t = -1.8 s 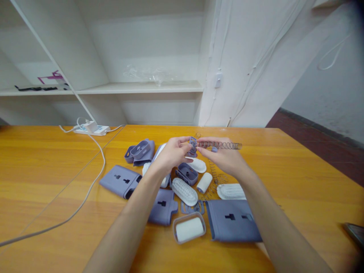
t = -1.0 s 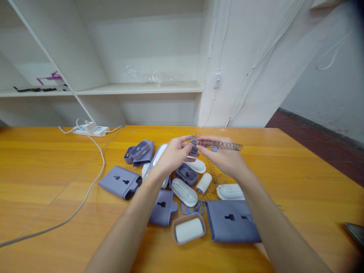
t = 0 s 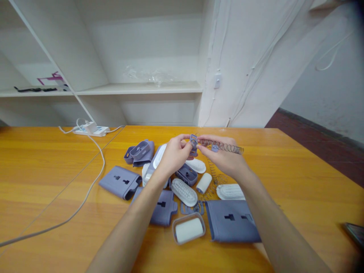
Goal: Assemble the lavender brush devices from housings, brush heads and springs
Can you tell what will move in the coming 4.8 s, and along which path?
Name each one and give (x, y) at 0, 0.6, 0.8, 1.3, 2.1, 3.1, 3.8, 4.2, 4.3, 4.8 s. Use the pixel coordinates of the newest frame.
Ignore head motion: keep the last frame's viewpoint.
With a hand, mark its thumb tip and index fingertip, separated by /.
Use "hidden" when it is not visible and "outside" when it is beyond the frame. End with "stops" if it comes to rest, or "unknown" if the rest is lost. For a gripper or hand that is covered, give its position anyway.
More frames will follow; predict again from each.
small lavender slotted plate: (193, 146) (194, 146) (195, 146) (194, 145) (195, 144) (195, 144) (194, 140) (194, 138) stops
long metal coil spring: (221, 146) (221, 145) (222, 145) (221, 146) (223, 144) (223, 145) (224, 152) (222, 157) stops
left hand: (195, 142)/(195, 138) (196, 143)/(193, 133) (196, 142)/(195, 135) (196, 143)/(193, 132) (195, 141)/(198, 141) (195, 142)/(198, 138) (197, 139)/(196, 133) (197, 139)/(196, 132) stops

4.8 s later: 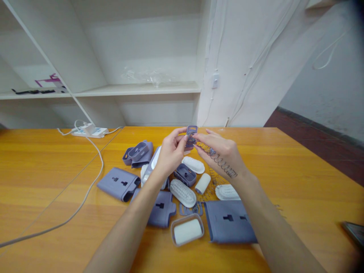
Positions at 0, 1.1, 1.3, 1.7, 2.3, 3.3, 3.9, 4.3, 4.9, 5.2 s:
small lavender slotted plate: (191, 137) (191, 141) (191, 141) (190, 142) (192, 143) (195, 140) (193, 145) (194, 150) (194, 148) (193, 147)
long metal coil spring: (218, 158) (218, 153) (217, 153) (213, 152) (215, 150) (226, 137) (222, 133) (224, 141) (225, 141) (225, 138)
left hand: (192, 136)/(191, 130) (195, 138)/(193, 135) (195, 139)/(193, 136) (192, 141)/(191, 137) (194, 142)/(193, 138) (200, 147)/(194, 132) (193, 146)/(196, 140) (191, 150)/(197, 144) (194, 152)/(198, 140) (192, 146)/(196, 141)
right hand: (198, 147)/(190, 140) (198, 149)/(192, 142) (197, 148)/(191, 141) (196, 146)/(191, 141) (196, 146)/(192, 139) (198, 138)/(200, 137) (195, 145)/(195, 138) (195, 154)/(191, 144) (195, 149)/(192, 143) (194, 147)/(194, 139)

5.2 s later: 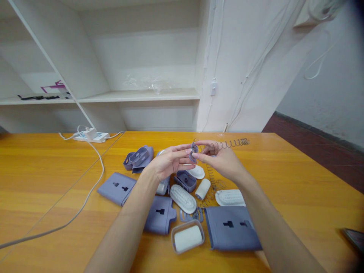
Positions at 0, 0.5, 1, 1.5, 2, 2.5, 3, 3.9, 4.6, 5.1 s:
small lavender slotted plate: (193, 153) (192, 152) (194, 157) (197, 162) (193, 147) (199, 147) (202, 146) (208, 143) (206, 143) (196, 149)
long metal coil spring: (224, 145) (217, 139) (217, 137) (205, 135) (169, 142) (176, 141) (179, 141) (182, 141) (182, 141) (173, 130)
left hand: (192, 152)/(196, 147) (191, 153)/(192, 143) (193, 153)/(195, 145) (205, 163)/(203, 155) (193, 143)/(193, 151) (189, 137)/(190, 145) (177, 131)/(176, 138) (173, 130)/(174, 138) (173, 131)/(175, 137) (203, 169)/(197, 130)
right hand: (194, 153)/(194, 145) (211, 139)/(211, 140) (208, 139)/(208, 141) (200, 143)/(201, 144) (190, 154)/(191, 142) (196, 150)/(195, 144) (197, 162)/(199, 128) (202, 159)/(204, 129) (201, 159)/(204, 128) (197, 160)/(192, 135)

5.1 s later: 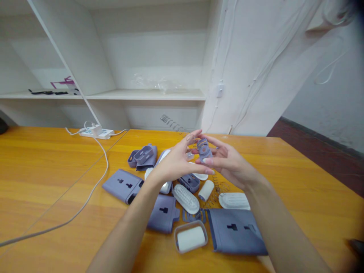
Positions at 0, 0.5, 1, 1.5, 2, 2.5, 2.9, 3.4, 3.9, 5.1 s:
small lavender slotted plate: (204, 150) (201, 152) (200, 155) (199, 157) (200, 158) (214, 148) (235, 140) (241, 139) (257, 136) (249, 140)
long metal coil spring: (181, 130) (184, 126) (188, 129) (188, 128) (197, 131) (191, 128) (222, 117) (224, 117) (240, 110) (227, 122)
wide lavender housing with keyhole slots: (237, 231) (237, 231) (237, 231) (237, 231) (237, 231) (237, 231) (243, 233) (248, 233) (212, 169) (241, 232)
lavender housing with white brush head: (163, 165) (163, 165) (163, 165) (163, 165) (163, 165) (163, 165) (163, 165) (163, 165) (163, 165) (167, 172)
left hand: (211, 170)/(205, 131) (205, 169)/(201, 133) (202, 172)/(201, 133) (202, 174)/(202, 135) (202, 173)/(202, 138) (216, 168)/(201, 136) (261, 263)/(238, 208) (252, 265)/(242, 213) (217, 190)/(211, 159) (194, 166)/(184, 151)
right hand: (205, 161)/(199, 136) (208, 153)/(200, 140) (207, 156)/(199, 143) (206, 158)/(198, 144) (205, 157)/(198, 144) (217, 138)/(213, 140) (239, 133)/(237, 131) (245, 132)/(244, 129) (262, 128)/(259, 127) (252, 133)/(250, 132)

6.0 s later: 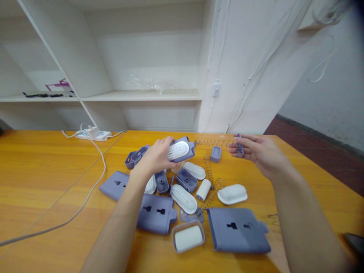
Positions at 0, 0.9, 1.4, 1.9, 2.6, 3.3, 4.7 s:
small lavender slotted plate: (239, 146) (214, 146) (218, 142) (213, 143) (212, 146) (212, 152) (207, 139)
long metal coil spring: (214, 143) (208, 145) (211, 141) (209, 142) (204, 142) hidden (195, 141)
lavender housing with white brush head: (177, 152) (193, 152) (194, 150) (194, 152) (186, 150) (186, 158) (181, 143)
left hand: (176, 163)/(176, 143) (188, 161)/(189, 141) (189, 161)/(190, 141) (189, 163)/(190, 141) (188, 166)/(186, 142) (185, 176)/(191, 148) (181, 151)/(176, 129)
right hand: (234, 140)/(233, 139) (209, 141)/(211, 135) (213, 137)/(215, 131) (209, 139)/(209, 133) (211, 164)/(209, 129) (215, 163)/(209, 132) (208, 148)/(207, 129)

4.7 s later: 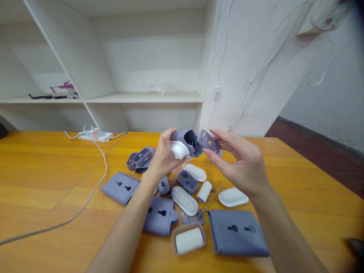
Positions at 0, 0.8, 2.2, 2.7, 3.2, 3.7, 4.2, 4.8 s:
small lavender slotted plate: (209, 142) (215, 144) (218, 136) (230, 129) (231, 130) (229, 132) (225, 141) (237, 138)
long metal coil spring: (196, 143) (191, 141) (198, 138) (216, 134) (217, 136) (216, 139) (213, 140) (219, 138)
left hand: (183, 153)/(177, 131) (182, 148)/(171, 129) (175, 147)/(173, 129) (189, 157)/(181, 131) (190, 161)/(187, 136) (187, 160)/(185, 134) (190, 154)/(183, 145) (187, 151)/(186, 147)
right hand: (209, 150)/(209, 131) (217, 155)/(218, 134) (216, 146)/(219, 129) (229, 133)/(230, 127) (232, 132)/(233, 129) (232, 133)/(232, 131) (222, 139)/(224, 135) (236, 134)/(235, 136)

